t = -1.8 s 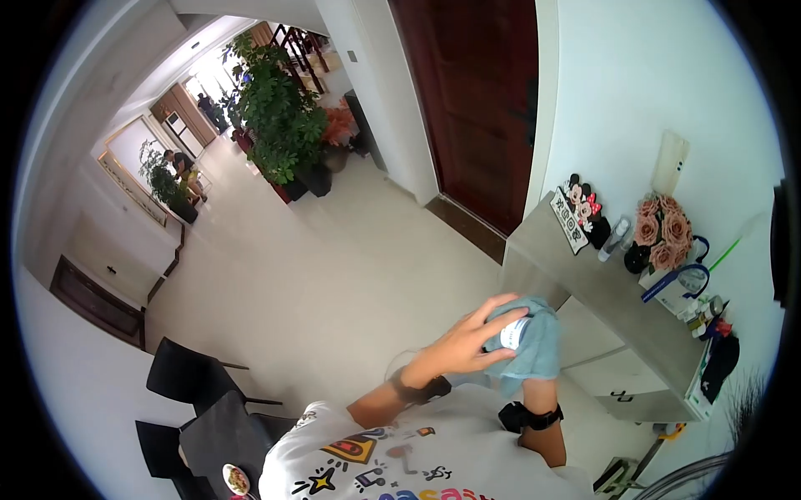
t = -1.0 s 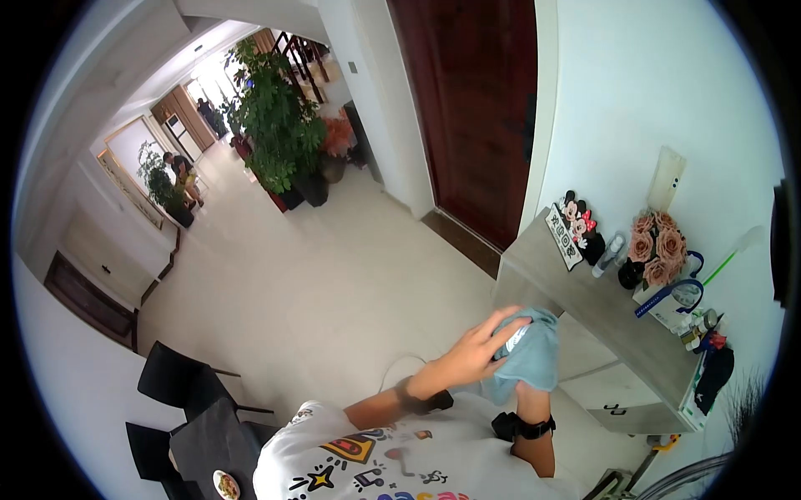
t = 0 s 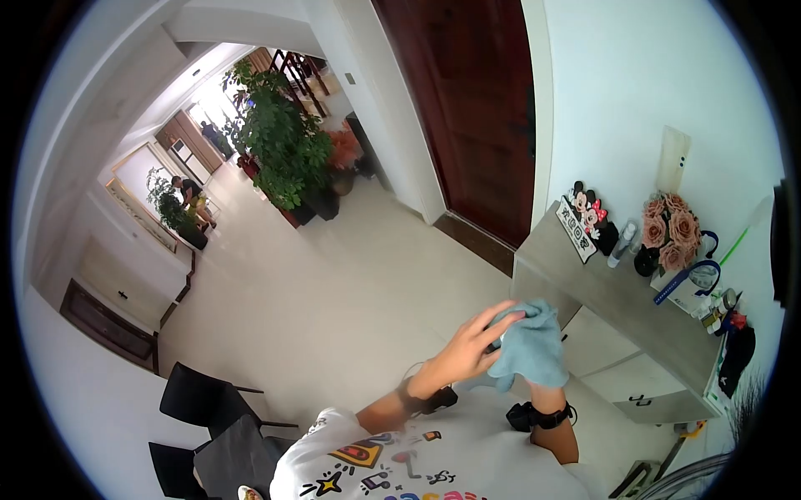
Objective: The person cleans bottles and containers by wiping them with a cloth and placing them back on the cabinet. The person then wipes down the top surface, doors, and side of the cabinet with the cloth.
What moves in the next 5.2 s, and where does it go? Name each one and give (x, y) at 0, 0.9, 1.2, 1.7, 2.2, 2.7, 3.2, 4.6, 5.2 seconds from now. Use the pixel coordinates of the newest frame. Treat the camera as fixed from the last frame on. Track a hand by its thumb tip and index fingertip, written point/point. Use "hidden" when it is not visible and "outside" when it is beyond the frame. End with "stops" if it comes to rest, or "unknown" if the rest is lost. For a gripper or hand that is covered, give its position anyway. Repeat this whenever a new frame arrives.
blue-green cloth: (532, 345) (592, 365) (594, 363) (643, 362) (713, 419) (716, 419) (720, 363) (692, 341) (727, 365)
small jar with blue lid: (501, 335) (585, 340) (573, 343) (609, 286) (635, 275) (632, 268) (629, 262) stops
tall clear pump bottle: (622, 245) (622, 245) (622, 245) (622, 245) (622, 245) (622, 245) (634, 228) (692, 318) (733, 317)
clear bottle cap: (631, 229) (631, 229) (631, 229) (631, 229) (631, 229) (631, 229) hidden (658, 322) (720, 362)
left hand: (501, 347)/(520, 316) (570, 350)/(604, 326) (562, 355)/(597, 332) (618, 309)/(621, 273) (635, 281)/(638, 262) (639, 271)/(638, 267) (643, 240)/(641, 225) (665, 337)/(666, 310) (713, 378)/(721, 344)
right hand: (513, 337)/(520, 313) (566, 351)/(584, 328) (583, 356)/(596, 334) (644, 365)/(651, 344) (725, 421)/(727, 404) (731, 418)/(728, 411) (732, 361)/(730, 355) (704, 343)/(702, 324) (718, 360)/(728, 342)

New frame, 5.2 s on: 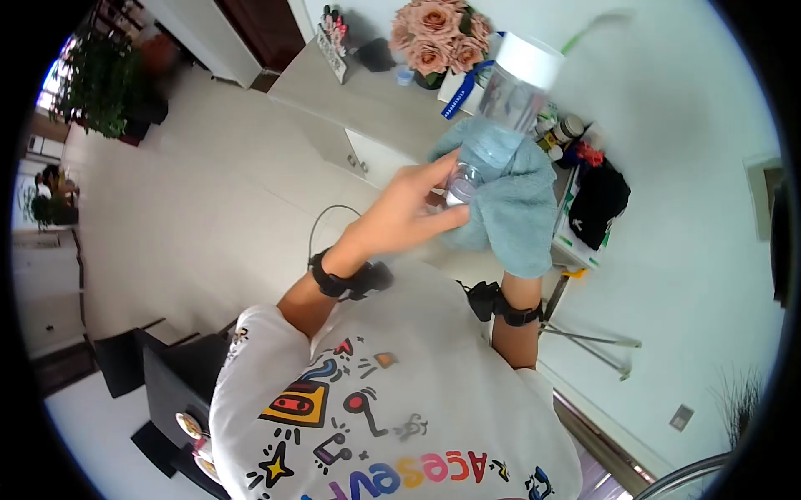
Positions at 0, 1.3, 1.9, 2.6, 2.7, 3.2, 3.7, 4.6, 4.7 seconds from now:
blue-green cloth: (513, 200) (608, 350) (604, 332) (619, 310) stops
tall clear pump bottle: (501, 119) (632, 331) (624, 323) (624, 329) stops
clear bottle cap: (461, 187) (599, 345) (580, 342) (570, 327) (568, 325) (566, 324) (566, 326) (570, 333) (569, 333)
left hand: (459, 214)/(470, 158) (587, 348)/(615, 321) (567, 351)/(607, 307) (573, 341)/(583, 327) (571, 341)/(582, 327) (569, 343)/(581, 328) (569, 347)/(579, 329) stops
right hand: (486, 187)/(507, 162) (621, 329)/(627, 309) (607, 317)/(622, 301) (594, 316)/(612, 303) (592, 315)/(610, 302) (586, 312)/(604, 300) stops

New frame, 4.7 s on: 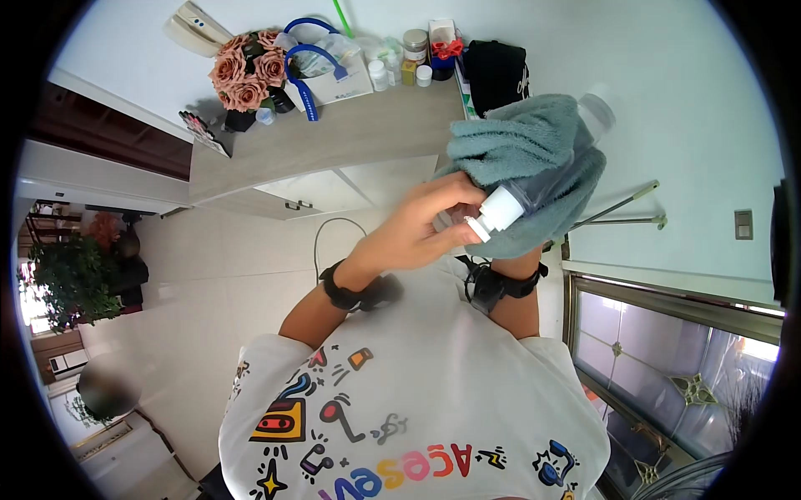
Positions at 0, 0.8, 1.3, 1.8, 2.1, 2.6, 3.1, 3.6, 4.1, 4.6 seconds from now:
blue-green cloth: (523, 156) (545, 179) (543, 183) (541, 179) (524, 177) (510, 174) (460, 166) (329, 150) (219, 141) (206, 156)
tall clear pump bottle: (544, 172) (557, 159) (552, 162) (550, 152) (523, 151) (508, 141) (433, 112) (220, 88) (134, 115) (167, 89)
clear bottle cap: (446, 221) (450, 203) (452, 199) (433, 180) (445, 177) (430, 154) (358, 105) (189, 83) (122, 96) (162, 73)
left hand: (481, 238)/(483, 210) (464, 230)/(469, 169) (469, 223)/(473, 146) (451, 203)/(442, 151) (466, 198)/(456, 144) (462, 179)/(439, 125) (392, 138)/(351, 77) (197, 104)/(177, 60) (128, 112)/(110, 88) (168, 79)/(159, 65)
right hand: (494, 188)/(509, 162) (503, 182)/(516, 157) (508, 184)/(521, 159) (505, 173)/(519, 149) (491, 173)/(506, 149) (478, 174)/(493, 149) (435, 166)/(448, 142) (326, 138)/(315, 120) (212, 127)/(214, 119) (205, 141)/(211, 132)

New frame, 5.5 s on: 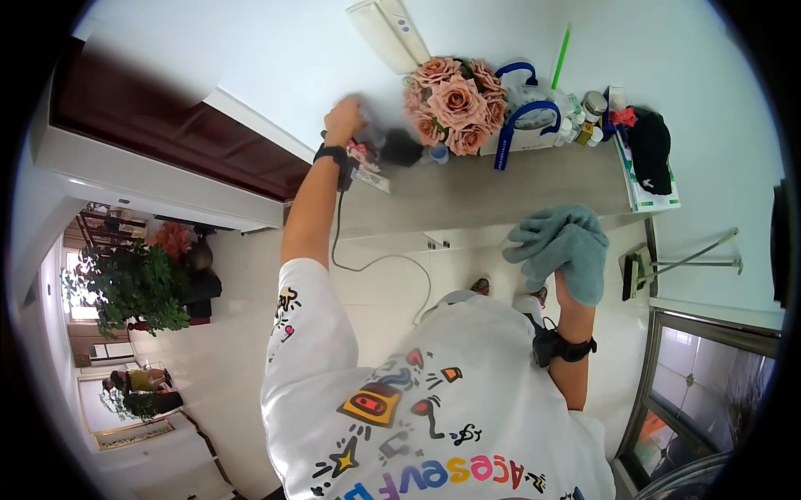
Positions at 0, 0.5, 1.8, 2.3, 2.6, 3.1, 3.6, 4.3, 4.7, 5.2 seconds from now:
blue-green cloth: (564, 247) (568, 249) (619, 256) (627, 265) (594, 243) (476, 234) (460, 236) (394, 259) (391, 289) (359, 273)
frosted white bottle: hidden hidden (409, 122) (399, 125) (405, 165) (445, 190) (425, 190) (347, 266) (343, 264) (316, 274)
left hand: (366, 122)/(361, 105) (361, 116)/(354, 106) (417, 132)/(399, 123) (415, 131)/(382, 125) (415, 172)/(372, 154) (446, 235)/(418, 185) (401, 247)/(380, 199) (332, 301)/(327, 261) (317, 301)/(290, 265) (332, 303)/(298, 278)
right hand: (569, 227)/(557, 222) (568, 230)/(562, 222) (640, 260)/(641, 243) (646, 264)/(646, 250) (605, 239)/(608, 222) (463, 220)/(467, 189) (418, 223)/(420, 193) (357, 261)/(354, 233) (344, 270)/(341, 245) (331, 286)/(324, 262)

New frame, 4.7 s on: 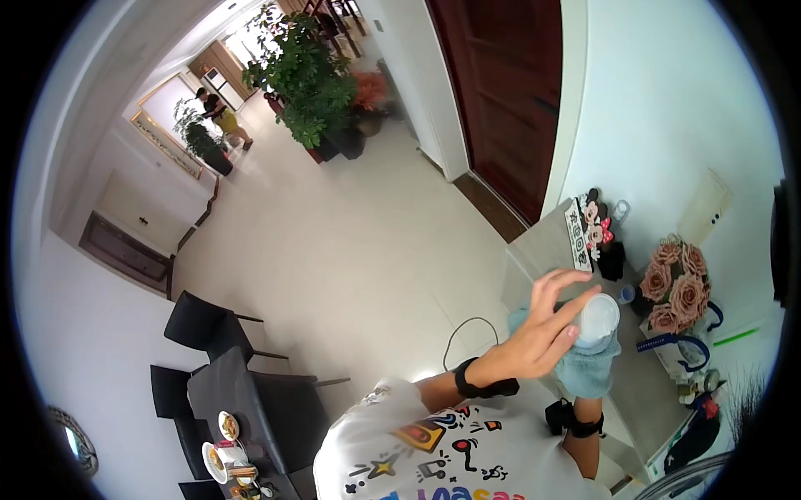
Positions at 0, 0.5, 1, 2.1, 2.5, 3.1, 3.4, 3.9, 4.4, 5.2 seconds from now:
blue-green cloth: (584, 364) (591, 336) (607, 358) (665, 410) (647, 484) (639, 496) outside outside (648, 493) (632, 436)
frosted white bottle: (596, 321) (566, 300) (585, 342) (626, 277) (634, 259) (640, 253) (642, 254) (644, 256) (648, 258) hidden
small clear spray bottle: hidden hidden hidden hidden hidden hidden hidden hidden (635, 250) (653, 404)
left hand: (578, 330)/(592, 289) (562, 333)/(562, 290) (574, 354)/(594, 323) (632, 286)/(623, 253) (637, 269)/(633, 249) (639, 266)/(645, 249) (640, 264)/(646, 257) (643, 266)/(647, 255) (644, 248)/(636, 237) (656, 402)/(670, 384)
right hand: (579, 320)/(589, 301) (565, 319)/(576, 299) (579, 353)/(600, 328) (674, 409)/(685, 402) (663, 472)/(672, 476) (650, 495)/outside (649, 497)/outside (646, 498)/outside (654, 485)/(668, 490) (630, 408)/(653, 395)

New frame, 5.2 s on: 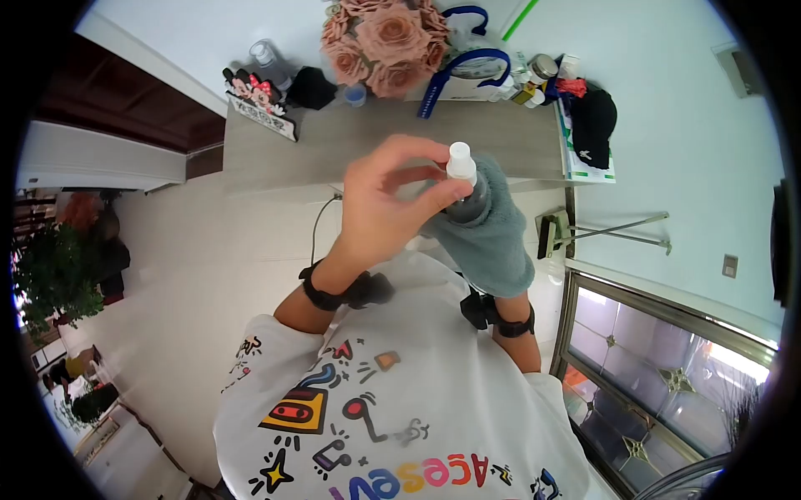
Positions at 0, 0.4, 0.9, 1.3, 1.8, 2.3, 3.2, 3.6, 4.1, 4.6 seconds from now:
blue-green cloth: (488, 237) (510, 243) (558, 226) (556, 250) (535, 258) (550, 255) (567, 274) (566, 255) (575, 260) (573, 263)
small clear spray bottle: (463, 187) (500, 195) (536, 174) (511, 198) (507, 216) (493, 250) (353, 147) (322, 83) hidden hidden
left hand: (459, 188)/(450, 150) (478, 185)/(483, 165) (487, 213)/(504, 178) (499, 219)/(504, 195) (513, 243)/(520, 208) (487, 265)/(512, 235) (358, 150)/(349, 141) (329, 80)/(310, 70) (348, 78)/(333, 57) (353, 77)/(337, 60)
right hand: (441, 217)/(458, 170) (482, 223)/(490, 169) (540, 202)/(539, 179) (527, 223)/(545, 216) (513, 241)/(526, 240) (510, 262)/(532, 217) (569, 262)/(581, 246) (579, 255)/(594, 240) (586, 259)/(596, 246) (595, 257)/(602, 246)

